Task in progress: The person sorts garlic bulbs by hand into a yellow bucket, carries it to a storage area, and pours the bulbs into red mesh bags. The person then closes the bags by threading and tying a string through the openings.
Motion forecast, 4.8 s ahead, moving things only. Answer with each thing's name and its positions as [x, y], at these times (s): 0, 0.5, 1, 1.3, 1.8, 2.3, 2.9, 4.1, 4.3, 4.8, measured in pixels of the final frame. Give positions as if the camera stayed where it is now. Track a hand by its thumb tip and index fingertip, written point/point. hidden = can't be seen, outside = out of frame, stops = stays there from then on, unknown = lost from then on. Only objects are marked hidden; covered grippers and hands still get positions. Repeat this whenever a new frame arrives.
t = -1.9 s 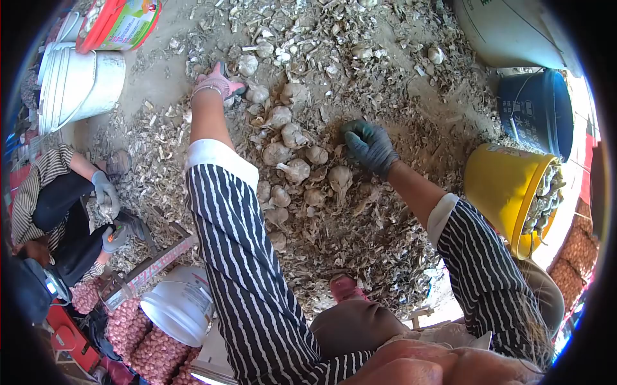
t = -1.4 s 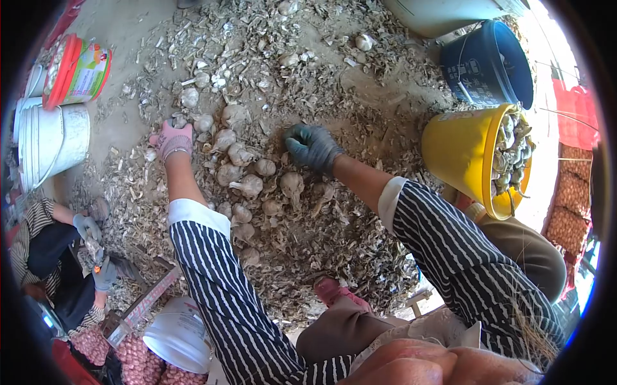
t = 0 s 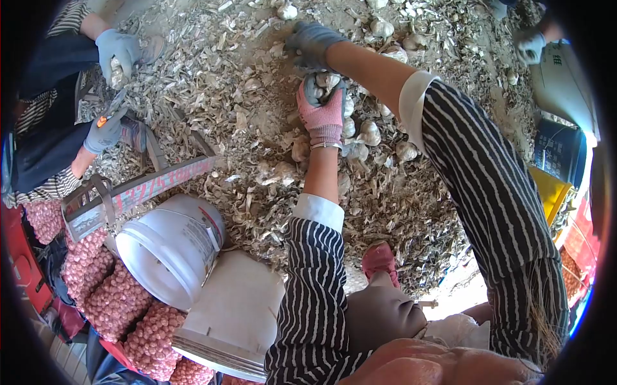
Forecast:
yellow plastic bucket: [550, 195] [550, 195] [550, 195] [550, 195] [550, 195] [550, 195] [550, 195] [544, 214] [540, 218] [523, 342]
handful of garlic bulbs: [325, 85] [327, 86] [321, 82] [308, 76] [362, 236] outside [563, 304] hidden hidden hidden
small handful of garlic pieces: hidden hidden hidden [348, 81] [580, 249] hidden hidden hidden hidden hidden
left hand: [336, 88]/[310, 76] [336, 91]/[313, 78] [329, 89]/[306, 76] [315, 82]/[297, 74] [362, 232]/[366, 216] outside unknown
right hand: [298, 56]/[282, 48] [281, 53]/[276, 51] [356, 55]/[338, 44] [361, 91]/[345, 77] [571, 252]/[581, 242] [538, 342]/[543, 333] [523, 326]/[523, 316] [570, 197]/[563, 189] [563, 203]/[557, 198] [546, 333]/[539, 335]

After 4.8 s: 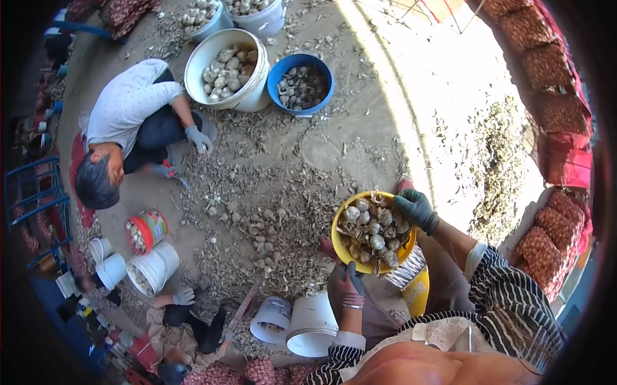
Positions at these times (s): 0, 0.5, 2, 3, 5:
yellow plastic bucket: [374, 232] [496, 316] hidden hidden hidden
right hand: [397, 197]/[397, 205] [531, 262]/[518, 258] unknown

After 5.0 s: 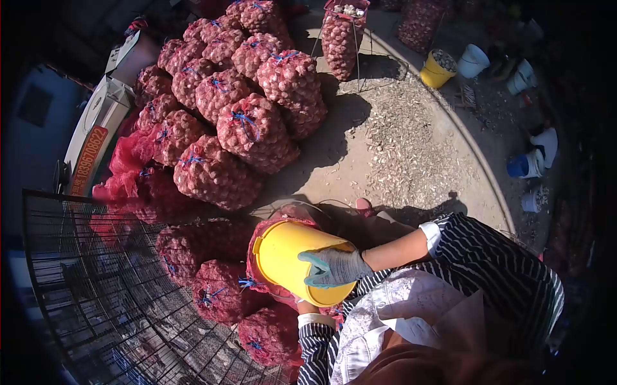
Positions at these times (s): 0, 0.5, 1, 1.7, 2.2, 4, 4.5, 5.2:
yellow plastic bucket: [301, 262] [324, 238] [378, 133] [358, 149] [349, 151] [446, 69] [484, 80] [495, 93]
left hand: [311, 279]/[300, 272] [321, 256]/[310, 250] [378, 171]/[381, 167] [372, 168]/[375, 172] [369, 165]/[373, 163] [441, 82]/[437, 85] [475, 77]/[472, 82] [462, 43]/[461, 44]
right hand: [313, 283]/[304, 277] [333, 201]/[328, 199] [395, 114]/[391, 114] [379, 150]/[380, 146] [389, 153]/[388, 154] [473, 103]/[471, 107] [492, 94]/[488, 94] [493, 96]/[490, 97]

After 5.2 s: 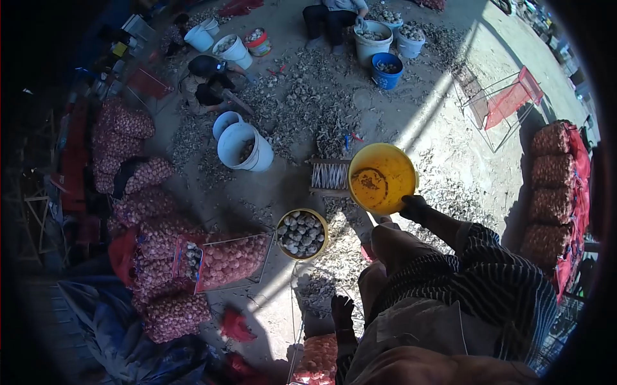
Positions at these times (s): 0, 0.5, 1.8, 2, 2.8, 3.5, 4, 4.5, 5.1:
large white bucket with wire handle: [245, 147] [245, 147] [245, 147] [245, 147] [246, 147] [230, 163] [249, 252] [271, 313] [273, 365]
left hand: [336, 284]/[340, 286] [349, 298]/[349, 298] [337, 275]/[336, 275] [254, 266]/[247, 273] [199, 237]/[190, 242] [221, 202]/[202, 202] [295, 233]/[287, 228] [244, 315]/[252, 314] outside
right hand: [402, 197]/[399, 198] [391, 184]/[389, 184] [330, 180]/[330, 181] [303, 189]/[307, 187] [260, 153]/[265, 154] [245, 151]/[251, 152] [257, 233]/[256, 215] [263, 231]/[268, 231] [236, 315]/[243, 314]

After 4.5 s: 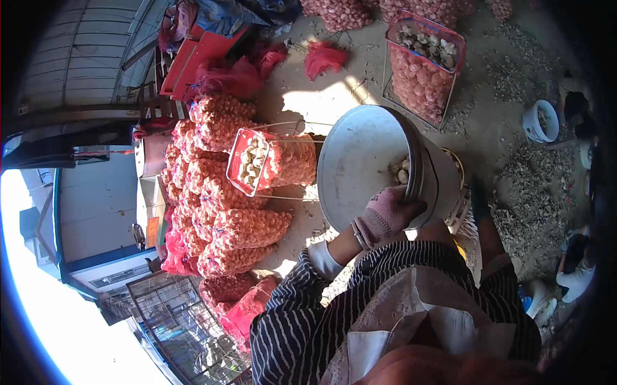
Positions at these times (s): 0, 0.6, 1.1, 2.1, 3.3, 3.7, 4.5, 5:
large white bucket with wire handle: [386, 171] [299, 173] [228, 162] [236, 156] [246, 155] [249, 157] [269, 133] [272, 130]
left hand: [424, 207]/[417, 206] [252, 188]/[245, 179] [189, 172]/[190, 166] [197, 172]/[193, 165] [205, 166]/[200, 157] [215, 168]/[206, 157] [315, 163]/[316, 153] [255, 162]/[255, 155]
right hand: [471, 177]/[467, 175] [399, 146]/[397, 151] [276, 138]/[278, 136] [267, 117]/[269, 117] [304, 136]/[303, 137] [322, 136]/[319, 139] [355, 130]/[356, 134] [367, 107]/[369, 107]

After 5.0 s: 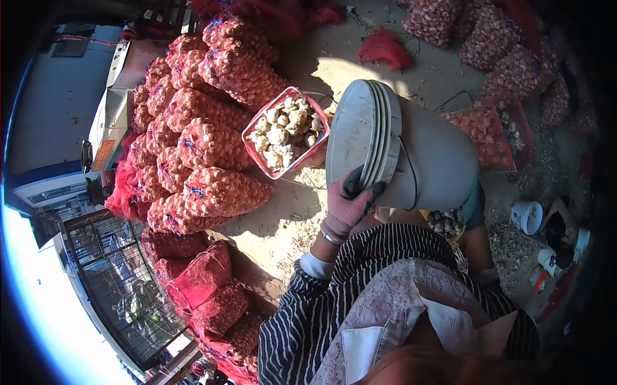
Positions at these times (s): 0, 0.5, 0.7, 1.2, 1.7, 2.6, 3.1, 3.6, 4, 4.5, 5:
large white bucket with wire handle: [400, 149] [287, 132] [310, 125] [285, 127] [367, 157] [519, 237] [525, 215] [494, 178] stops
left hand: [374, 187]/[368, 171] [254, 167]/[256, 155] [276, 152]/[276, 143] [249, 155]/[251, 145] [333, 161]/[331, 148] [388, 220]/[390, 205] [308, 242]/[304, 234] [322, 252]/[320, 247] [307, 163]/[296, 150] [302, 144]/[288, 123] [278, 137]/[263, 130]
right hand: [474, 176]/[467, 170] [412, 121]/[415, 105] [449, 138]/[453, 125] [434, 154]/[435, 140] [444, 182]/[442, 177] [462, 252]/[465, 255] [495, 226]/[496, 222] [476, 216]/[471, 216] [445, 195]/[441, 196] [400, 177]/[398, 177] [304, 115]/[302, 111]

